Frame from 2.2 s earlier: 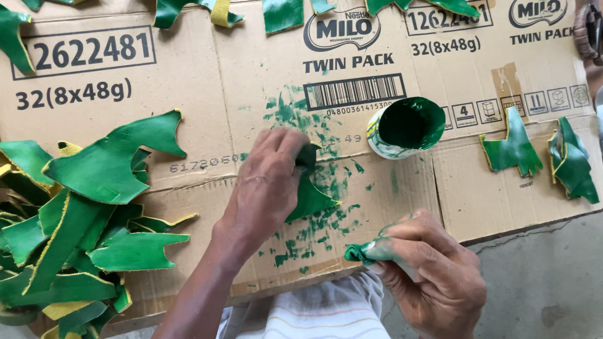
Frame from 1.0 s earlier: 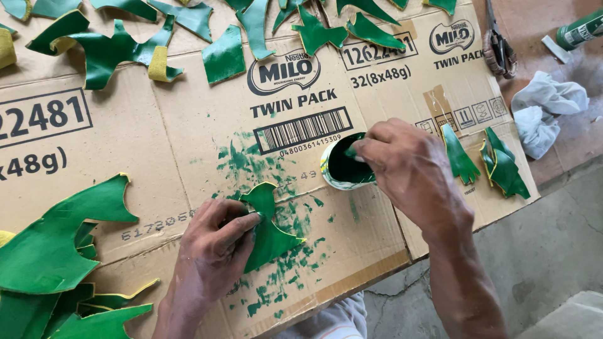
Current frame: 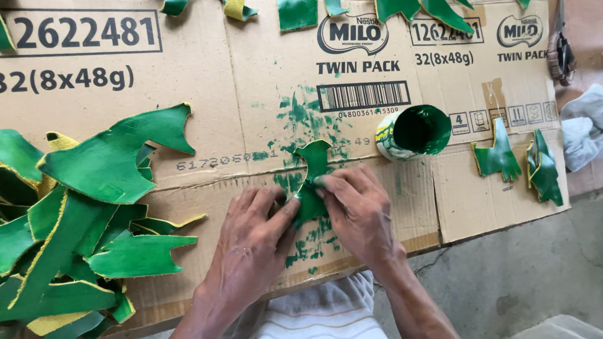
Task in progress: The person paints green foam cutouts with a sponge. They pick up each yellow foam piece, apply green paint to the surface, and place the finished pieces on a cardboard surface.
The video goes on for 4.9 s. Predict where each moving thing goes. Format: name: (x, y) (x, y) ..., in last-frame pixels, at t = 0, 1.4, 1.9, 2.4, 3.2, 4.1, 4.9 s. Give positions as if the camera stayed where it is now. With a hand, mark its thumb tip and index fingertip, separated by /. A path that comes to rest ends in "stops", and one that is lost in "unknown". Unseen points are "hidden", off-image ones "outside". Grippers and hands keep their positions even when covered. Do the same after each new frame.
small green paint-soaked sponge: (318, 185) (311, 175) (350, 209) (348, 184) (355, 181) (332, 267) (354, 216)
green foam cutout with narrow neck and triangular end: (312, 188) (313, 192) (310, 186) (316, 187) (319, 191) (324, 192) (327, 194)
left hand: (292, 230)/(296, 199) (287, 234)/(293, 206) (291, 237)/(293, 214) (303, 252)/(313, 224) (270, 240)/(273, 212) (267, 208)/(314, 175) (309, 186)/(337, 170)
right hand: (323, 189)/(320, 178) (322, 176)/(315, 170) (354, 214)/(356, 205) (349, 189)/(353, 181) (357, 188)/(361, 182) (336, 275)/(338, 264) (351, 224)/(353, 212)

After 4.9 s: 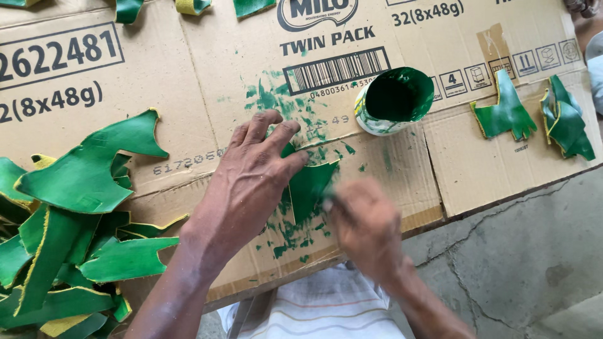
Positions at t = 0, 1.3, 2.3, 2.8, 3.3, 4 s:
small green paint-soaked sponge: (329, 199) outside outside outside outside outside
green foam cutout with narrow neck and triangular end: (306, 179) outside outside outside outside outside
left hand: (273, 174)/(302, 154) outside outside outside outside outside
right hand: (329, 207)/(327, 195) outside outside outside outside outside

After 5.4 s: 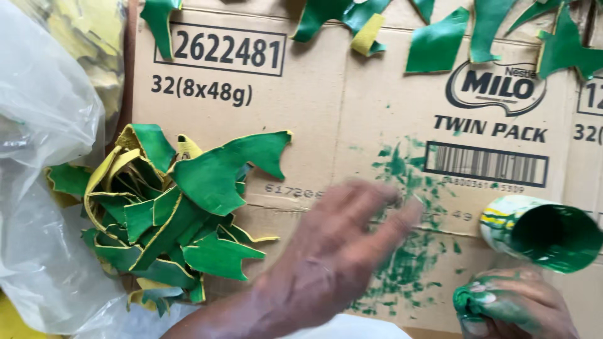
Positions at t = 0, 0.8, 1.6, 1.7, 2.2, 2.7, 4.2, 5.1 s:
small green paint-soaked sponge: (468, 300) (399, 311) (591, 280) (575, 257) (593, 267) (405, 261) (428, 190) (364, 270)
broad green foam cutout with curved notch: (224, 169) (366, 240) (420, 226) (419, 223) (420, 230) (397, 246) (395, 244) (385, 239)
left hand: (370, 243)/(417, 203) (359, 241)/(343, 191) (354, 241)/(370, 235) (355, 238)/(368, 233) (357, 245)/(373, 244) (345, 274)/(364, 272) (341, 269)/(362, 264) (346, 260)/(347, 252)
right hand: (463, 299)/(474, 290) (407, 314)/(430, 313) outside (587, 277)/(597, 263) outside (408, 272)/(416, 268) (434, 199)/(442, 193) (371, 283)/(376, 275)

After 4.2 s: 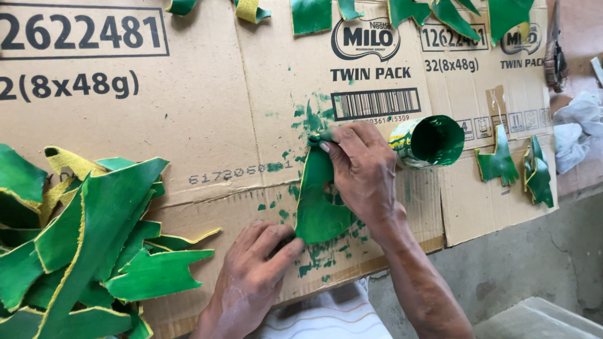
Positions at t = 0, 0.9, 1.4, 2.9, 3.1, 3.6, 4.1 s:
small green paint-soaked sponge: (318, 138) (304, 250) (341, 200) (349, 212) (334, 161) (328, 147) (336, 213)
broad green foam cutout with curved notch: (318, 196) (307, 195) stops
left hand: (283, 266)/(299, 241) (282, 253)/(279, 239) (278, 254)/(286, 240) stops
right hand: (326, 145)/(329, 134) (318, 260)/(317, 245) (349, 208)/(355, 199) (343, 219)/(348, 209) (342, 170)/(344, 158) (330, 154)/(333, 146) (334, 224)/(334, 216)

